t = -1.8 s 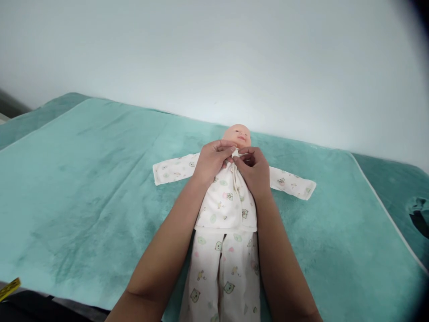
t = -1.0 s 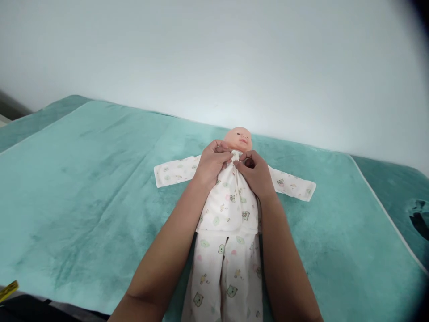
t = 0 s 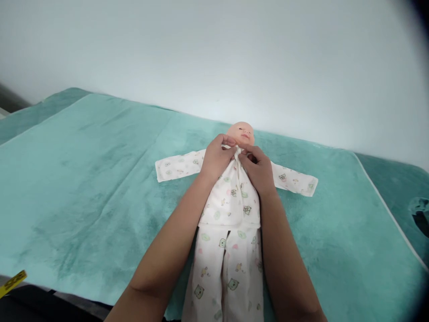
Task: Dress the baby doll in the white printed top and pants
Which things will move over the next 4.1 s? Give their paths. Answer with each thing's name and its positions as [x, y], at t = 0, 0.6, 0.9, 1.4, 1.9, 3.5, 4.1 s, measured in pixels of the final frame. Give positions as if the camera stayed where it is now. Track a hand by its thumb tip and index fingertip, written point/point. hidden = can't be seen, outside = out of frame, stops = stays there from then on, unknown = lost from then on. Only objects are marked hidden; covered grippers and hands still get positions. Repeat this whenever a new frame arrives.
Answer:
left hand: [234, 149]/[233, 145] [236, 168]/[238, 170] [243, 163]/[240, 169] [249, 161]/[240, 168] [242, 164]/[235, 170] [241, 154]/[237, 158] [241, 151]/[237, 158]
right hand: [242, 156]/[239, 147] [240, 173]/[247, 176] [248, 161]/[249, 168] [250, 158]/[250, 168] [245, 167]/[249, 161] unknown

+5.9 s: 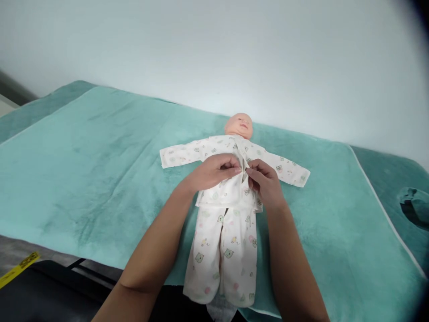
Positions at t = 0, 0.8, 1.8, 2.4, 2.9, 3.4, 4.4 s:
left hand: [242, 169]/[235, 174] [243, 169]/[234, 175] [239, 172]/[236, 176] [239, 168]/[235, 175] [221, 149]/[224, 146] [176, 159]/[171, 151] [178, 180]/[178, 167]
right hand: [247, 169]/[248, 173] [246, 169]/[246, 175] [240, 174]/[247, 170] [242, 172]/[246, 169] [258, 158]/[260, 161] [295, 172]/[299, 172] [283, 199]/[283, 191]

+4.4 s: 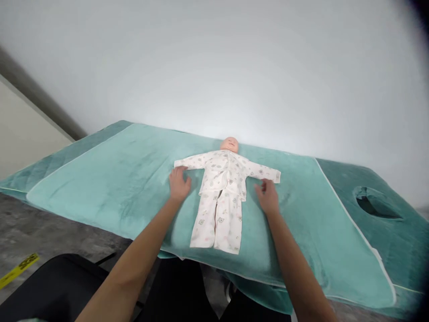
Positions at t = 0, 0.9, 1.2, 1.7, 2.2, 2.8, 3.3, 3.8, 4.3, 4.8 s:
left hand: [187, 180]/[188, 172] [194, 193]/[197, 194] [191, 192]/[197, 191] [192, 191]/[197, 191] [192, 191]/[198, 191] [193, 200]/[199, 195] [192, 210]/[197, 208] [189, 210]/[196, 211] [207, 173]/[207, 169] [210, 165]/[212, 164]
right hand: [254, 185]/[256, 182] [245, 193]/[242, 192] [231, 157]/[229, 155] [231, 159]/[226, 156] [233, 168]/[232, 161] [229, 234]/[233, 213] [241, 259]/[238, 258] [245, 239]/[243, 242] [240, 174]/[243, 172] [241, 169]/[247, 165]

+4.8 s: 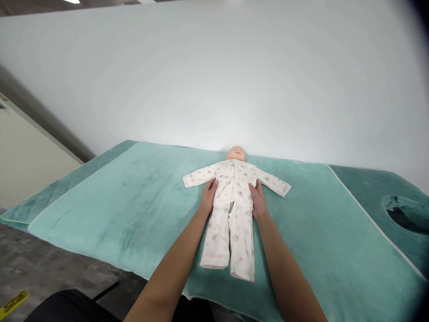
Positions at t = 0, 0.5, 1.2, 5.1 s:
white printed baby pants: [230, 239] [232, 242] [231, 250] [231, 250]
left hand: [217, 182]/[218, 180] [215, 189]/[216, 187] [192, 206]/[196, 195] [136, 272]/[145, 244]
right hand: [250, 185]/[256, 178] [249, 194]/[250, 183] [284, 211]/[280, 203] outside

